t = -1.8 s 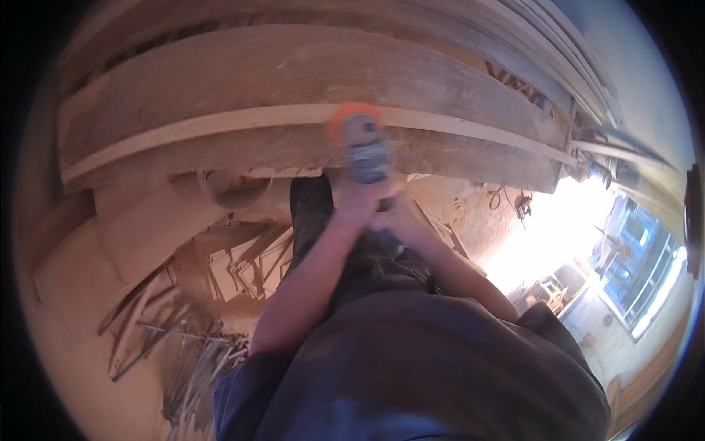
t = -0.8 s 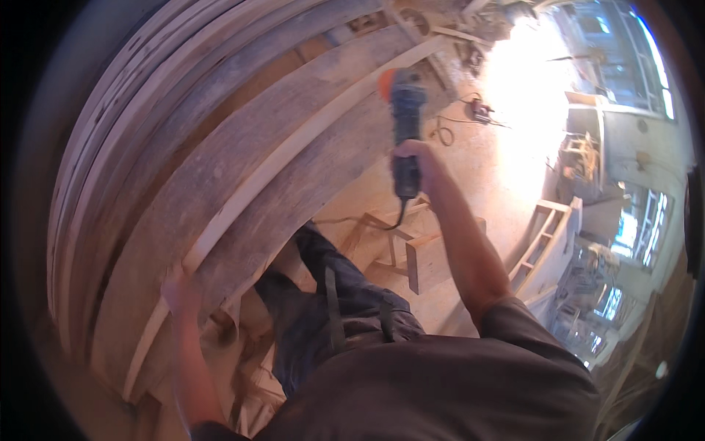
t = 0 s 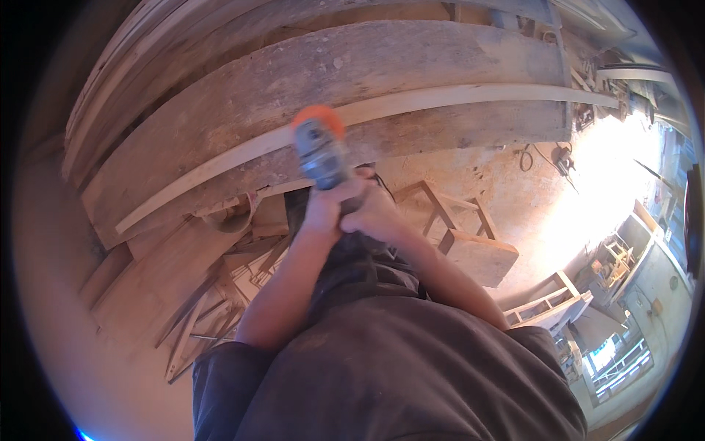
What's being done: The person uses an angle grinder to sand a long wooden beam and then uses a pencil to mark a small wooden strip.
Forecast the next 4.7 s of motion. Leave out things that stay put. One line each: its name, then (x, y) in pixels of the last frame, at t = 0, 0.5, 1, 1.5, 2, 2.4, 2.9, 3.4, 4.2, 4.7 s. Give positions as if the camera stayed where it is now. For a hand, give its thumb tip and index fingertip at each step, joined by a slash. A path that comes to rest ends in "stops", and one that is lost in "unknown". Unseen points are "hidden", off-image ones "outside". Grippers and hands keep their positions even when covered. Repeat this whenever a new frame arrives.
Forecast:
angle grinder with orange disc: (331, 171) (380, 166) (178, 228) (268, 193) (200, 211) (141, 237) (130, 238) (140, 237) (219, 213) (242, 194)
left hand: (360, 185)/(362, 174) (398, 185)/(390, 178) (188, 224)/(194, 216) (286, 207)/(287, 203) (210, 213)/(216, 210) (142, 233)/(145, 232) (131, 235)/(136, 235) (140, 235)/(146, 234) (228, 215)/(234, 210) (255, 205)/(259, 201)
right hand: (346, 224)/(346, 204) (371, 220)/(370, 209) (199, 254)/(206, 228) (283, 242)/(283, 224) (224, 245)/(222, 237) (158, 252)/(159, 243) (146, 255)/(146, 247) (156, 258)/(156, 250) (241, 249)/(245, 235) (260, 242)/(258, 228)

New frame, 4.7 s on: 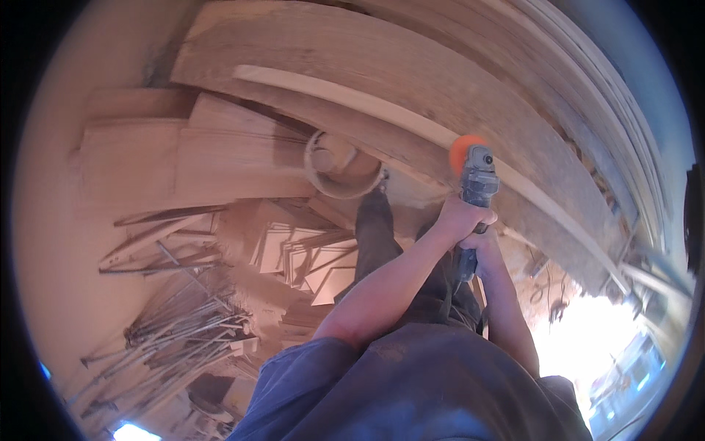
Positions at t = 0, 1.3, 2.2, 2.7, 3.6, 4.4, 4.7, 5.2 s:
angle grinder with orange disc: (477, 195) (463, 191) (564, 281) (498, 189) (304, 94) (273, 78) (270, 84) (366, 124)
long wooden beam: (443, 136) (443, 136) (481, 153) (448, 130) stops
left hand: (488, 214)/(479, 211) (479, 207)/(474, 202) (508, 180)/(522, 153) (507, 209)/(497, 203) (316, 90)/(322, 97) (283, 70)/(290, 78) (281, 76)/(290, 83) (384, 124)/(386, 131)
right hand: (460, 242)/(459, 228) (445, 232)/(446, 219) (550, 289)/(543, 280) (478, 222)/(476, 207) (300, 129)/(300, 121) (279, 111)/(280, 109) (274, 118)/(281, 107) (363, 167)/(366, 154)

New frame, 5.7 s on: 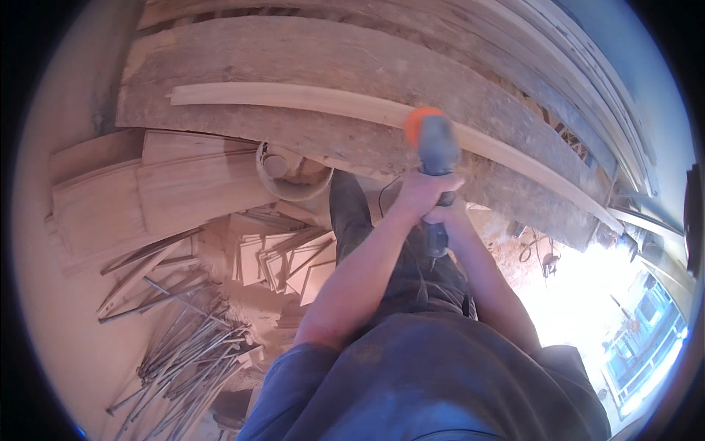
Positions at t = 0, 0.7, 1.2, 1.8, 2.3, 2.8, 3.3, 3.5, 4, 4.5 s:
angle grinder with orange disc: (438, 168) (336, 148) (340, 164) (336, 158) (250, 125) (254, 113) (190, 109) (220, 104) (387, 157) (511, 201)
left hand: (457, 179)/(448, 179) (350, 154)/(350, 153) (357, 168)/(354, 164) (351, 161)/(350, 158) (258, 119)/(263, 121) (263, 109)/(271, 112) (199, 100)/(209, 104) (230, 100)/(240, 107) (410, 164)/(409, 165) (518, 214)/(508, 210)
right hand: (424, 214)/(423, 201) (331, 197)/(335, 181) (333, 213)/(336, 197) (336, 210)/(336, 193) (258, 168)/(264, 151) (252, 159)/(253, 149) (199, 140)/(201, 133) (226, 146)/(233, 132) (385, 204)/(392, 178) (489, 234)/(487, 223)

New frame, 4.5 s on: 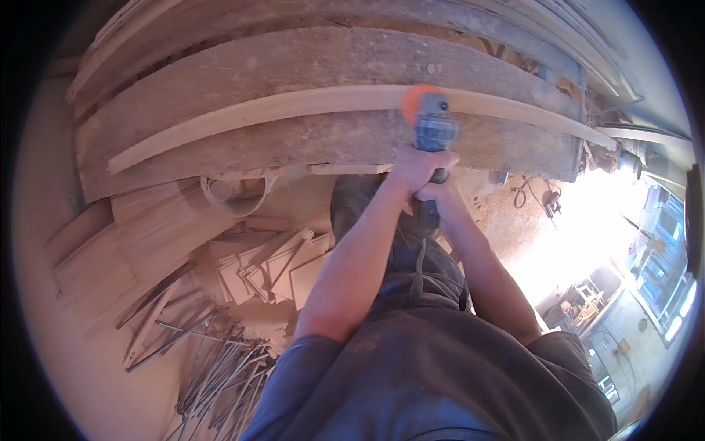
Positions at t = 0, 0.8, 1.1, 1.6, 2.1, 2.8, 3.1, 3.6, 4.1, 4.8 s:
angle grinder with orange disc: (433, 147) (398, 154) (368, 129) (542, 151) (436, 137) (559, 158) (518, 146) (576, 160) (570, 149) (574, 154)
long wooden beam: (358, 97) (358, 97) (358, 97) (358, 97) (358, 97) (358, 97) (358, 97) (358, 97) (358, 97) (411, 107)
left hand: (445, 158)/(437, 158) (413, 162)/(406, 158) (395, 131)/(397, 134) (551, 163)/(540, 162) (459, 138)/(461, 142) (568, 171)/(557, 168) (531, 151)/(529, 154) (585, 171)/(578, 166) (582, 161)/(573, 159) (499, 121)/(511, 95)
right hand: (414, 193)/(412, 182) (388, 204)/(389, 188) (381, 180)/(381, 153) (531, 182)/(527, 173) (455, 184)/(444, 154) (555, 192)/(550, 184) (528, 187)/(514, 162) (575, 190)/(568, 182) (573, 182)/(563, 166) (569, 178)/(564, 173)

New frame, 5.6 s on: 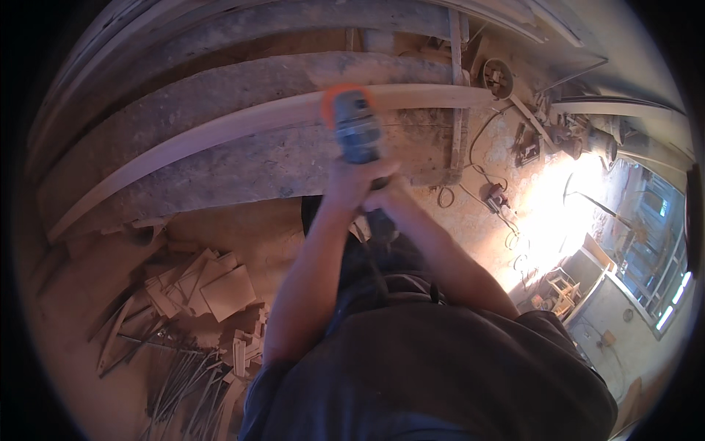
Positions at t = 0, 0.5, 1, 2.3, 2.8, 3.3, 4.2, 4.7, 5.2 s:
angle grinder with orange disc: (361, 149) (416, 136) (477, 139) (267, 157) (338, 147) (494, 136) (163, 186) (333, 144) (509, 152)
left hand: (391, 162)/(381, 158) (445, 148)/(437, 147) (495, 153)/(483, 147) (293, 157)/(301, 155) (368, 153)/(366, 153) (504, 150)/(490, 147) (176, 181)/(188, 175) (361, 160)/(357, 153) (516, 165)/(503, 163)
right hand: (363, 203)/(362, 192) (419, 187)/(416, 176) (471, 183)/(465, 171) (289, 210)/(293, 184) (350, 202)/(352, 184) (480, 174)/(473, 167) (184, 226)/(193, 191) (342, 201)/(349, 181) (490, 180)/(479, 175)

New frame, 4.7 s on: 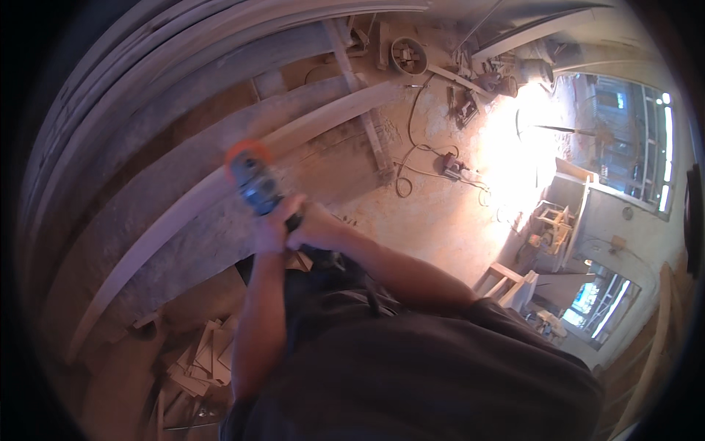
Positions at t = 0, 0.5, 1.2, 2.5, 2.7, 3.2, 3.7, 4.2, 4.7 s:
angle grinder with orange disc: (264, 196) (431, 128) (168, 260) (337, 173) (348, 165) (164, 282) (203, 247) (104, 329) (81, 359)
long wooden beam: (193, 202) (193, 202) (193, 202) (186, 215) (193, 209) (209, 178) stops
left hand: (293, 201)/(290, 194) (443, 138)/(430, 141) (177, 263)/(180, 252) (130, 276)/(122, 251) (154, 250)/(148, 226) (179, 281)/(187, 273) (217, 269)/(219, 261) (107, 333)/(112, 330) (79, 353)/(80, 350)
right hand: (292, 243)/(293, 221) (423, 163)/(411, 163) (192, 300)/(190, 285) (330, 210)/(325, 210) (340, 198)/(333, 197) (194, 308)/(194, 291) (222, 287)/(219, 270) (124, 351)/(120, 341) (91, 368)/(90, 364)

